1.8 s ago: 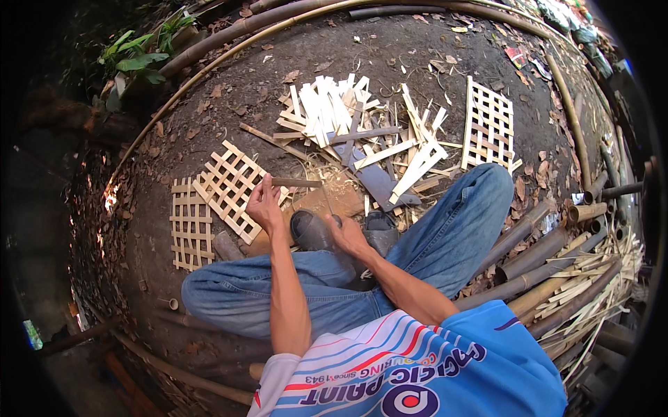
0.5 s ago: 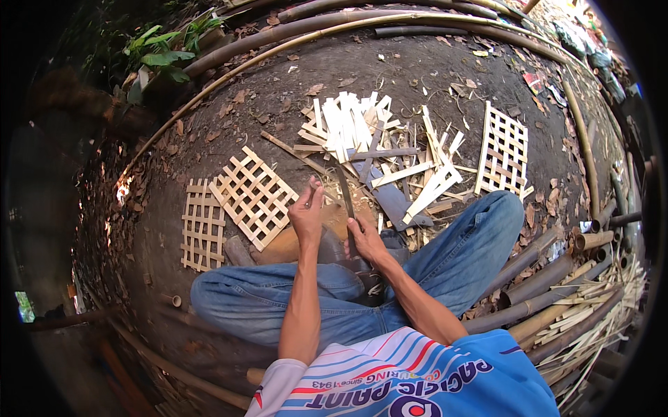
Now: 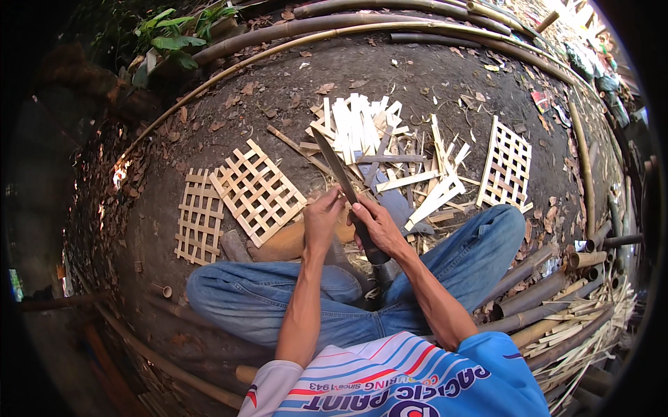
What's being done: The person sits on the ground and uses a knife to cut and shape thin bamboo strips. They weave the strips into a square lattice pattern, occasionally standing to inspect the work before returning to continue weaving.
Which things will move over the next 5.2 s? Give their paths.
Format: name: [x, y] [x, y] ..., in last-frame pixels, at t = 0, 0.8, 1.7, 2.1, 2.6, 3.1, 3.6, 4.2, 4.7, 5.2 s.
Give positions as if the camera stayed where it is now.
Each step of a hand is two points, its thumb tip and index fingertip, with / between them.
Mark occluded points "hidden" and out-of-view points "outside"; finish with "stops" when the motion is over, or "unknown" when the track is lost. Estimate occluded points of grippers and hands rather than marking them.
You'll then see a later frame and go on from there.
large knife with black handle: [348, 191] [348, 193] [346, 197] [346, 193] [354, 194] [345, 207] [351, 219] [317, 229] [316, 227] [339, 227]
thin bamboo strip: [340, 196] [341, 198] [342, 204] [342, 197] [334, 198] [340, 203] [322, 206] [324, 211] [320, 212] [325, 208]
left hand: [343, 200]/[340, 187] [343, 200]/[340, 186] [344, 202]/[342, 193] [344, 198]/[340, 189] [328, 198]/[326, 204] [330, 190]/[332, 198] [297, 197]/[297, 212] [297, 203]/[300, 215] stops
right hand: [355, 206]/[345, 199] [356, 208]/[346, 202] [355, 215]/[349, 200] [355, 212]/[351, 194] [357, 210]/[356, 196] [343, 220]/[345, 198] [348, 233]/[356, 238] [327, 246]/[328, 242] [331, 246]/[335, 242] [344, 243]/[349, 243]

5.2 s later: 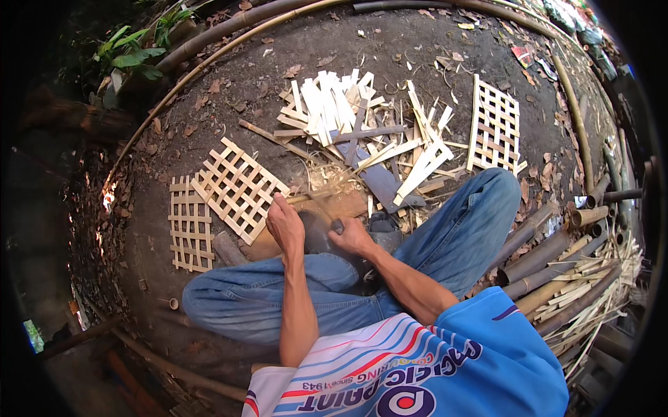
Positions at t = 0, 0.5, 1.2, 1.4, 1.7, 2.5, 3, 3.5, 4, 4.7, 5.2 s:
large knife with black handle: [326, 212] [326, 206] [337, 201] [336, 203] [324, 209] [335, 200] [338, 201] [334, 202] [323, 204] [340, 200] [339, 199]
thin bamboo strip: [307, 196] [300, 200] [303, 196] [302, 197] [308, 197] [305, 190] [305, 191] [302, 191] [304, 191] [303, 188] [300, 162]
left hand: [274, 196]/[287, 209] [271, 198]/[286, 213] [278, 197]/[286, 208] [287, 198]/[289, 200] [290, 202]/[288, 199] [288, 187]/[290, 183] [290, 184]/[290, 184] [288, 185]/[289, 187] [288, 184]/[288, 186] [290, 181]/[288, 180] [313, 176]/[316, 171]

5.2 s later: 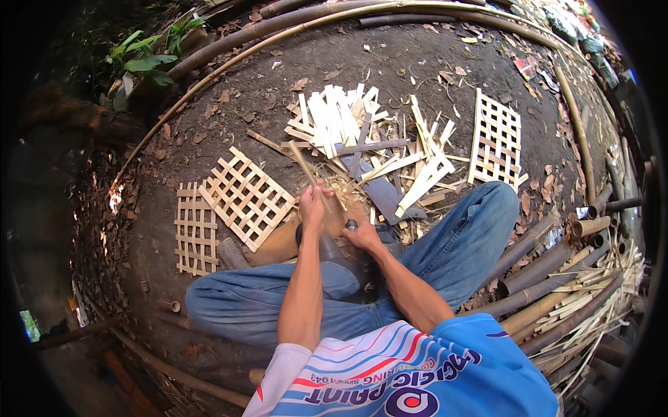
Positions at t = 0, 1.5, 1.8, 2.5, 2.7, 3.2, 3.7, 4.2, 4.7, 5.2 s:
large knife with black handle: [343, 210] [341, 190] [343, 198] [344, 210] [340, 213] [339, 211] [328, 215] [345, 208] [332, 215] [341, 213]
thin bamboo strip: [307, 172] [302, 190] [303, 196] [308, 190] stops
left hand: [320, 185]/[322, 182] [307, 196]/[310, 193] [278, 180]/[277, 180] [286, 187]/[284, 184] [285, 186]/[285, 182] [292, 185]/[290, 180] [290, 186]/[291, 183] stops
right hand: [343, 230]/[354, 229] [330, 218]/[336, 221] [336, 219]/[342, 220] [334, 231]/[339, 229] [336, 232]/[343, 230] [333, 231]/[341, 232] [331, 233]/[338, 233] [341, 230]/[349, 231] [331, 234]/[339, 235] [339, 232]/[348, 234]

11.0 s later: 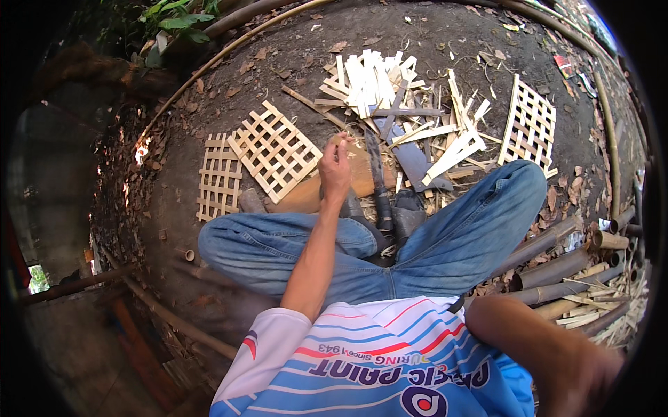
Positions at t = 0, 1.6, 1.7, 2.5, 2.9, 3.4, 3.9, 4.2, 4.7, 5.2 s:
large knife with black handle: [378, 182] [361, 164] [371, 173] [366, 172] [360, 171] stops
thin bamboo strip: [342, 141] [338, 145] [343, 149] [332, 152] [338, 156] [393, 154] [382, 79] stops
dark brown bamboo strip: [406, 112] [406, 112] [406, 112] [406, 112] [406, 112] [406, 112] [406, 112] [406, 105] [358, 124] [320, 147]
left hand: [344, 143]/[345, 136] [338, 145]/[337, 140] [338, 147]/[338, 141] [313, 138]/[320, 144] [325, 143]/[329, 151] [337, 146]/[343, 155] [353, 155]/[357, 160] [354, 161]/[357, 166] [339, 140]/[337, 136] [300, 137]/[301, 137]

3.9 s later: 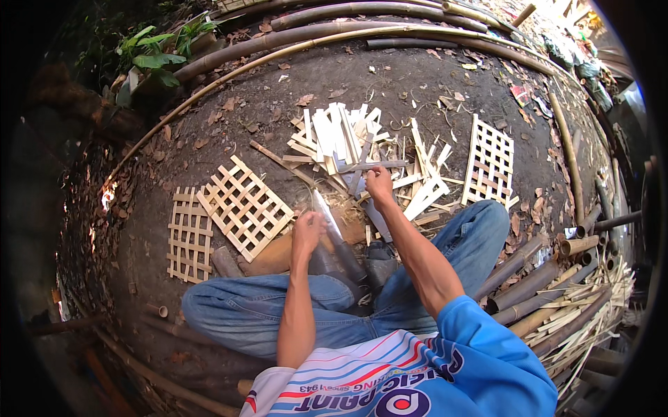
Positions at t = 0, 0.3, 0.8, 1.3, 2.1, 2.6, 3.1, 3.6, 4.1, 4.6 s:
large knife with black handle: [336, 236] [336, 236] [336, 236] [328, 229] [313, 235] [328, 238] [336, 232] [318, 239] [334, 233] [333, 224]
dark brown bamboo strip: [373, 165] [371, 163] [333, 193] [299, 218] [308, 213] [308, 214] [313, 212] [307, 213] stops
left hand: [321, 213]/[324, 218] [322, 219]/[325, 223] [307, 201]/[305, 196] [271, 201]/[272, 201] [282, 208]/[284, 207] [277, 209]/[279, 207] [284, 203]/[281, 196] [284, 205]/[280, 203] [287, 204]/[282, 202] [277, 205]/[281, 214]
right hand: [367, 172]/[371, 166] [360, 169]/[363, 163] [337, 208]/[345, 199] [334, 252]/[343, 233] [315, 248]/[321, 249] [322, 248]/[327, 252] [334, 246]/[341, 248] [317, 250]/[322, 251] [331, 244]/[338, 251] [333, 239]/[333, 254]

